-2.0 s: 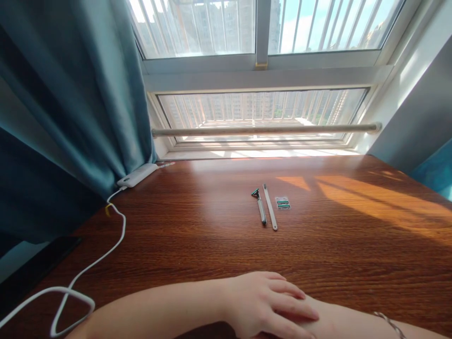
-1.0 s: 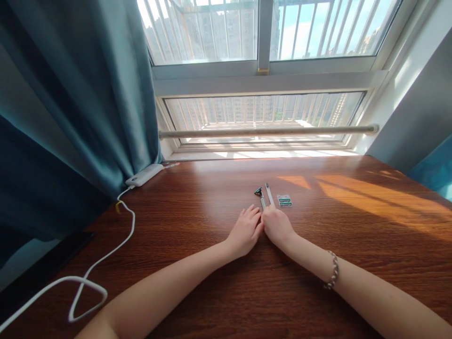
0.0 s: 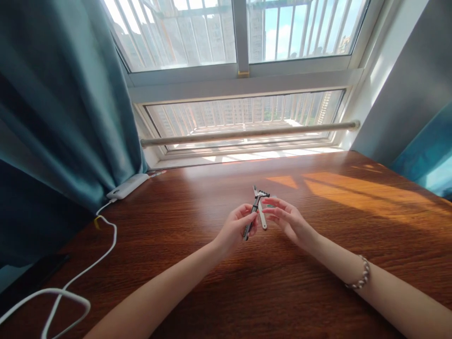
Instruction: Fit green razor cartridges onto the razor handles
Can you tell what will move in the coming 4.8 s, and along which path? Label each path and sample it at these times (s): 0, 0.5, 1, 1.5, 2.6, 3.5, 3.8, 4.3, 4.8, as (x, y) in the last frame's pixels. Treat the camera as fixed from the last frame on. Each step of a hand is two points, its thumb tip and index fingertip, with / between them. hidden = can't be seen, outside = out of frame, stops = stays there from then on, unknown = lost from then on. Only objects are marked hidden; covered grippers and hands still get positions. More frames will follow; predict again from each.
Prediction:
gray and black razor handle: (252, 217) (256, 220) (257, 221) (257, 221) (256, 223) (250, 215) (246, 206) (238, 210) (245, 220)
green razor cartridge: (263, 193) (272, 207) (271, 209) (271, 210) (272, 212) (273, 207) (271, 208) (273, 217) (273, 217)
left hand: (258, 212)/(259, 213) (259, 209)/(266, 227) (262, 211)/(264, 229) (261, 212)/(263, 230) (262, 213)/(260, 230) (252, 204)/(255, 222) (250, 202)/(252, 206) (237, 198)/(244, 204) (244, 205)/(250, 213)
right hand: (274, 211)/(268, 203) (275, 218)/(265, 203) (274, 221)/(265, 203) (273, 223)/(265, 204) (274, 224)/(266, 206) (276, 217)/(269, 202) (272, 215)/(265, 204) (272, 222)/(275, 217) (263, 229)/(258, 219)

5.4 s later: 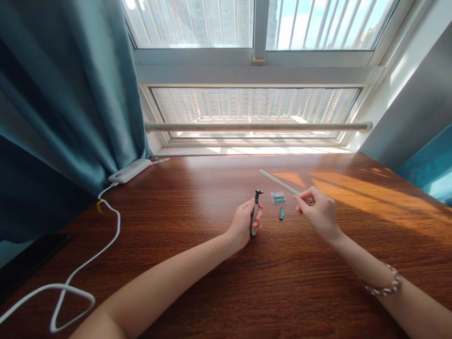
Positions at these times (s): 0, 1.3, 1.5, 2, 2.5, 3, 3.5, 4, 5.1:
gray and black razor handle: (255, 214) (253, 215) (253, 214) (254, 212) (252, 200) (253, 195) (253, 196) (255, 200) (256, 200)
white toothbrush: (286, 186) (281, 204) (285, 199) (283, 199) (290, 194) (291, 193) (292, 193) (293, 201) (290, 210)
left hand: (256, 200)/(262, 207) (256, 201)/(262, 206) (256, 200)/(260, 205) (255, 198)/(261, 203) (255, 195)/(259, 196) (256, 195)/(261, 194) (257, 198)/(262, 196) (260, 204)/(263, 199) (253, 200)/(257, 200)
right hand: (296, 197)/(301, 201) (304, 218)/(298, 212) (306, 216)/(302, 211) (306, 216)/(301, 214) (310, 214)/(301, 210) (311, 213)/(303, 208) (312, 212)/(306, 211) (314, 216)/(313, 216) (314, 216)/(313, 219)

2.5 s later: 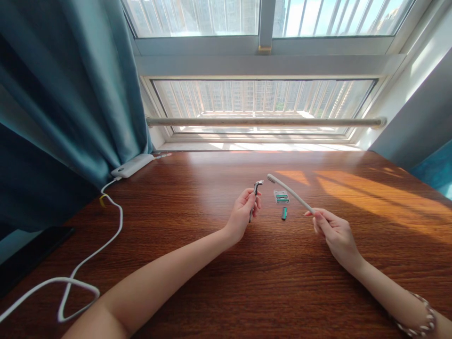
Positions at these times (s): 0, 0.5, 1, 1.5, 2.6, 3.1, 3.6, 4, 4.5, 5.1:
white toothbrush: (295, 195) (295, 195) (296, 195) (298, 204) (294, 212) (304, 199) (300, 199) (302, 200) (302, 197) (304, 191)
left hand: (256, 194)/(261, 196) (257, 195)/(263, 194) (259, 198)/(264, 196) (261, 204)/(265, 198) (255, 200)/(259, 199) stops
right hand: (315, 216)/(306, 212) (316, 216)/(308, 210) (317, 214)/(311, 213) (320, 219)/(318, 219) (319, 219)/(318, 222) (329, 210)/(325, 214) (325, 211)/(322, 214) (327, 210)/(323, 214) (328, 209)/(321, 213) (330, 206)/(324, 210)

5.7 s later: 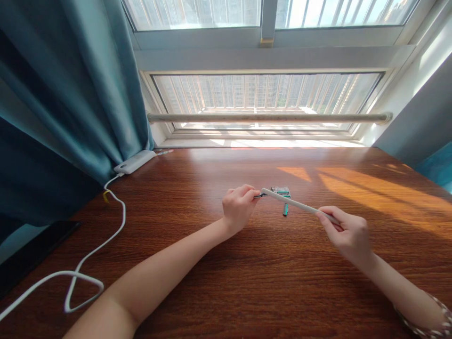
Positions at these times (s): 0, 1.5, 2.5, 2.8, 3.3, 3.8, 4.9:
gray and black razor handle: (255, 196) (256, 194) (259, 192) (259, 192) (259, 195) (259, 201) (260, 209)
white toothbrush: (296, 203) (296, 207) (301, 193) (302, 193) (300, 194) (302, 192) (309, 182)
left hand: (259, 197)/(259, 195) (253, 194)/(255, 196) (260, 197)/(262, 202) (260, 197)/(262, 202) (261, 195)/(266, 197) (262, 193)/(267, 197) (266, 203)/(264, 210)
right hand: (320, 217)/(318, 218) (317, 220)/(316, 220) (327, 209)/(321, 211) (327, 208)/(322, 213) (325, 209)/(319, 212) (326, 209)/(320, 212) (326, 199)/(317, 203)

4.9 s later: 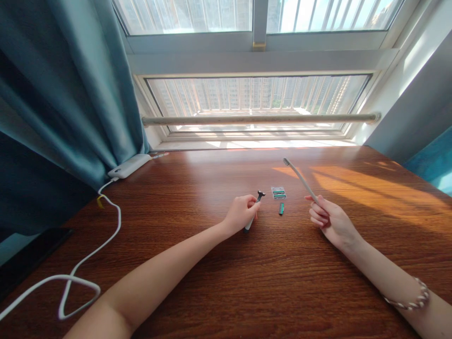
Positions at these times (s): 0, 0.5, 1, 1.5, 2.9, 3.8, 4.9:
white toothbrush: (302, 181) (312, 189) (293, 206) (278, 198) (309, 207) (306, 215) (307, 218)
left hand: (261, 203)/(260, 209) (260, 206)/(253, 212) (259, 207)/(254, 208) (257, 204)/(253, 204) (281, 225)/(279, 210) (282, 225)/(289, 222) (281, 224)/(287, 212)
right hand: (318, 197)/(310, 201) (310, 207)/(307, 201) (290, 213)/(291, 209) (280, 213)/(284, 203) (282, 220)/(280, 207) (280, 224)/(282, 212) (281, 223)/(282, 212)

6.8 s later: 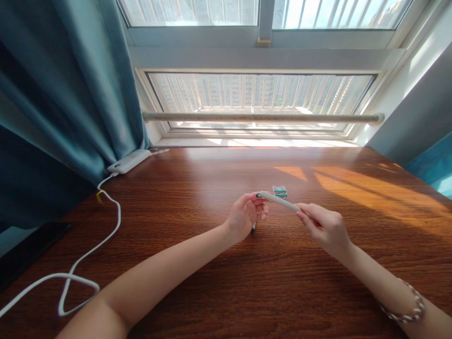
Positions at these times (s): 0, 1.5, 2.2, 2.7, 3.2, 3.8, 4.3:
left hand: (256, 193)/(270, 196) (253, 192)/(264, 199) (251, 192)/(260, 199) (251, 192)/(260, 198) (253, 193)/(262, 200) (257, 195)/(266, 201) (258, 195)/(271, 200)

